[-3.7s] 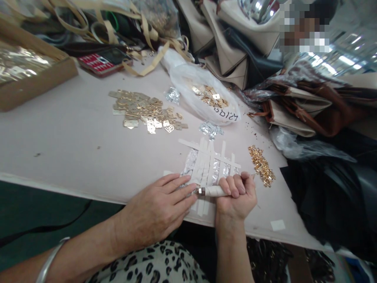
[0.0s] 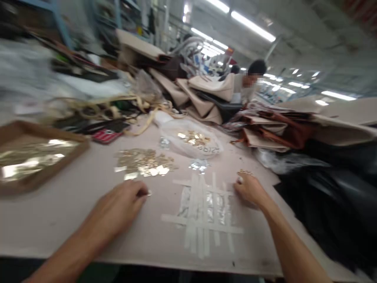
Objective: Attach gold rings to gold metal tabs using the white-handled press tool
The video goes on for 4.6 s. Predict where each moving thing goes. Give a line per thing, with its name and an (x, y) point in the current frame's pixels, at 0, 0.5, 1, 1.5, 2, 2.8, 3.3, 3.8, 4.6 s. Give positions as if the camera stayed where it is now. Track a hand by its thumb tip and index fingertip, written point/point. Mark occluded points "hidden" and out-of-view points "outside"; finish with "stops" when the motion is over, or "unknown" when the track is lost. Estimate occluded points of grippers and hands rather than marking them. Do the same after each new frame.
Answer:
white-handled press tool: (240, 180) (225, 194) (222, 206) (218, 222) (215, 225) (237, 219) (223, 179) (204, 166) (201, 211)
gold metal tab: (148, 193) (138, 200) (178, 212) (189, 218) (188, 216) hidden hidden (186, 222) (185, 224)
left hand: (147, 196)/(146, 192) (133, 201)/(139, 202) (170, 218)/(176, 212) (191, 222)/(193, 217) (189, 223)/(191, 219) (186, 220)/(194, 219) (183, 237)/(193, 228) (181, 238)/(191, 229) (183, 240)/(188, 232)
right hand: (234, 184)/(232, 184) (213, 197)/(216, 201) unknown

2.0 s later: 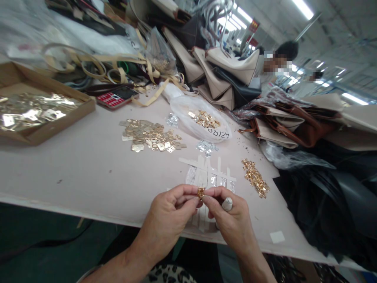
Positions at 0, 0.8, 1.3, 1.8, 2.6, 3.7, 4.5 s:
white-handled press tool: (227, 204) (249, 204) (233, 165) (215, 150) (209, 190) (215, 195) (204, 194)
gold metal tab: (201, 193) hidden hidden (195, 197) (194, 199) (197, 198) (194, 199)
left hand: (202, 199)/(202, 195) (198, 196)/(204, 196) (192, 209)/(201, 204) (190, 210)/(198, 204) stops
right hand: (204, 197)/(202, 200) (226, 194)/(222, 194) (225, 166)/(222, 166) (211, 156)/(210, 158) (201, 201)/(196, 201) (241, 171)/(238, 174) (238, 176)/(230, 182)

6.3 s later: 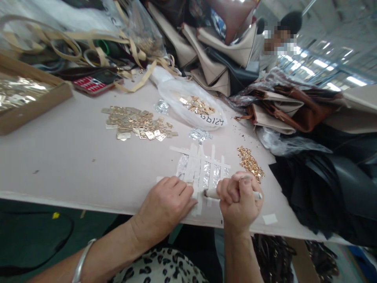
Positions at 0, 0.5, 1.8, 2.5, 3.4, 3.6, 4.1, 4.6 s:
white-handled press tool: (214, 193) (208, 184) (183, 185) (219, 131) (246, 162) (238, 157) (246, 150) (245, 154)
gold metal tab: (188, 185) (189, 186) (181, 189) hidden hidden hidden hidden hidden
left hand: (194, 199)/(187, 202) (184, 203)/(192, 195) (179, 203)/(177, 210) (166, 173)/(174, 172) (163, 134)/(160, 141) (162, 134)/(160, 141) (160, 134)/(161, 138) (155, 138)/(161, 137)
right hand: (245, 175)/(235, 180) (237, 161)/(234, 166) (215, 164)/(208, 174) (206, 138)/(207, 135) (243, 162)/(239, 158) (239, 159)/(235, 159) (237, 155)/(239, 158) (236, 161)/(236, 162)

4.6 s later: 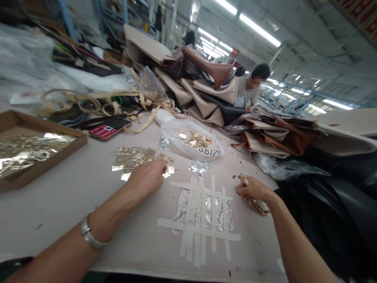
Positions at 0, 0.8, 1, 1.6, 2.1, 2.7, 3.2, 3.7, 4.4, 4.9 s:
white-handled press tool: (246, 182) (247, 182) (245, 180) (246, 185) (244, 202) (221, 220) (221, 217) (220, 222) (225, 225) (225, 198)
gold metal tab: hidden (169, 179) (174, 179) (178, 202) (186, 210) (192, 218) (197, 219) (199, 216) (205, 216) hidden
small gold ring: hidden hidden hidden hidden hidden (197, 217) (199, 223) (200, 225) hidden hidden
left hand: (158, 175)/(164, 173) (168, 179)/(167, 179) (173, 183)/(172, 185) (187, 206)/(179, 206) (193, 213)/(186, 211) (196, 221)/(195, 218) (201, 223)/(200, 222) (205, 223)/(202, 220) (208, 228)/(207, 223) (190, 214)/(198, 216)
right hand: (238, 191)/(239, 192) (238, 189)/(241, 192) (238, 187)/(243, 192) (240, 193)/(240, 195) (224, 203)/(226, 204) (196, 217)/(197, 223) (199, 212)/(204, 223) (201, 215)/(200, 223) (206, 214)/(211, 219) (210, 195)/(209, 197)

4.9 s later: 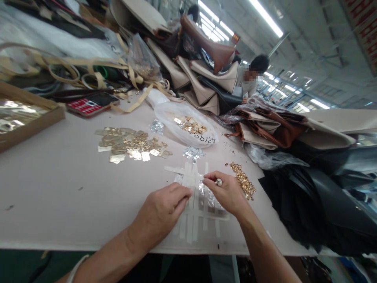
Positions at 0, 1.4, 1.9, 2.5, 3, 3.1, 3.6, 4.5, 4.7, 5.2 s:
white-handled press tool: (219, 182) (206, 163) (193, 194) (194, 193) (196, 193) (206, 189) (211, 201) (205, 200) (204, 200) (197, 197)
left hand: (185, 197)/(192, 199) (175, 221)/(188, 214) (178, 224)/(189, 213) stops
right hand: (204, 179)/(203, 181) (198, 171)/(193, 168) (192, 202)/(180, 201) (189, 203)/(182, 203) (188, 202)/(183, 199) (192, 195)/(188, 193) (239, 174)/(234, 178) (228, 176)/(224, 180) (227, 176)/(223, 179) (226, 175)/(220, 182)

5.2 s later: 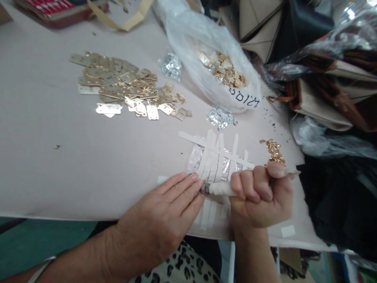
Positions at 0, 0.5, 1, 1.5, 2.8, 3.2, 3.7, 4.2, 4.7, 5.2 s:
white-handled press tool: (224, 189) (228, 194) (212, 199) (231, 210) (227, 188) (216, 203) (211, 219) (217, 197) (292, 97) (285, 192)
gold metal tab: (202, 188) (204, 187) (201, 187) (207, 189) (204, 193) (202, 193) (197, 198) hidden hidden hidden
left hand: (195, 212)/(204, 197) (195, 211)/(205, 198) (193, 212)/(202, 199) (192, 205)/(206, 195) (197, 218)/(205, 205) (198, 219)/(203, 204) (186, 215)/(194, 215) (171, 218)/(192, 216) (173, 212)/(194, 206) unknown
right hand: (289, 169)/(276, 180) (295, 174)/(283, 185) (272, 184)/(242, 196) (290, 182)/(265, 202) (268, 162)/(264, 173) (284, 185)/(264, 200) (308, 207)/(278, 233) (205, 202)/(199, 201) (270, 100)/(274, 78) (277, 186)/(272, 180)

